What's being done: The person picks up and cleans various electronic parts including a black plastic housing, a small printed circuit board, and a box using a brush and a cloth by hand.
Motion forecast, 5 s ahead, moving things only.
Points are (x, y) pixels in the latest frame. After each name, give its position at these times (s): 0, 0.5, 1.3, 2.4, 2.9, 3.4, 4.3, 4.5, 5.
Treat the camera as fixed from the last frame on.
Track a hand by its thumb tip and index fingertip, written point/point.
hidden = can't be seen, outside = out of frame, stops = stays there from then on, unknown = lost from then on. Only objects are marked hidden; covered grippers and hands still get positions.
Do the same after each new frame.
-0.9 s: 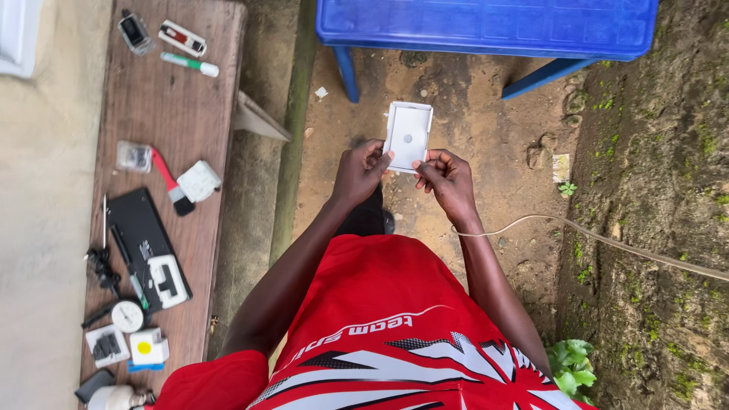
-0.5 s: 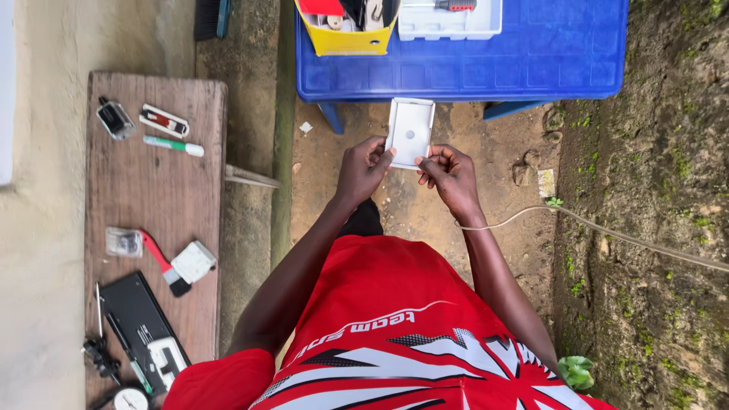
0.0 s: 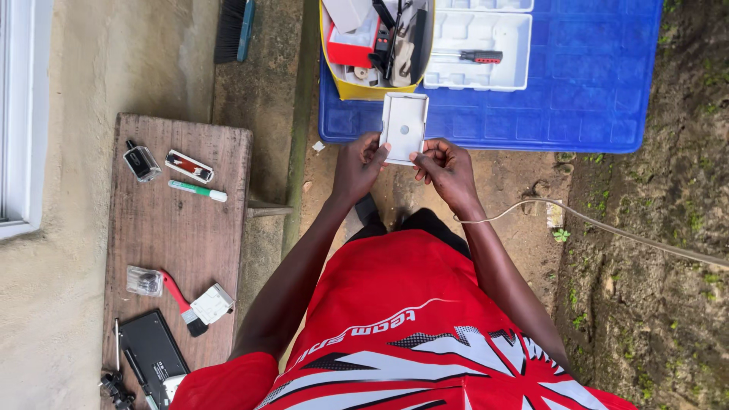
white cardboard box tray with round hole: (403, 129) (382, 83) outside outside stops
left hand: (389, 145)/(389, 140) (374, 98)/(372, 95) (418, 44)/(409, 39) outside (681, 69)/(695, 63) (421, 86)/(428, 85) (354, 322)/(363, 320) (340, 318)/(348, 315) (294, 285)/(305, 284)
right hand: (414, 155)/(416, 155) (401, 97)/(399, 94) outside (431, 22)/(440, 30) (420, 41)/(429, 47) (396, 110)/(402, 98) (364, 301)/(365, 291) (345, 296)/(345, 287) (292, 265)/(293, 259)

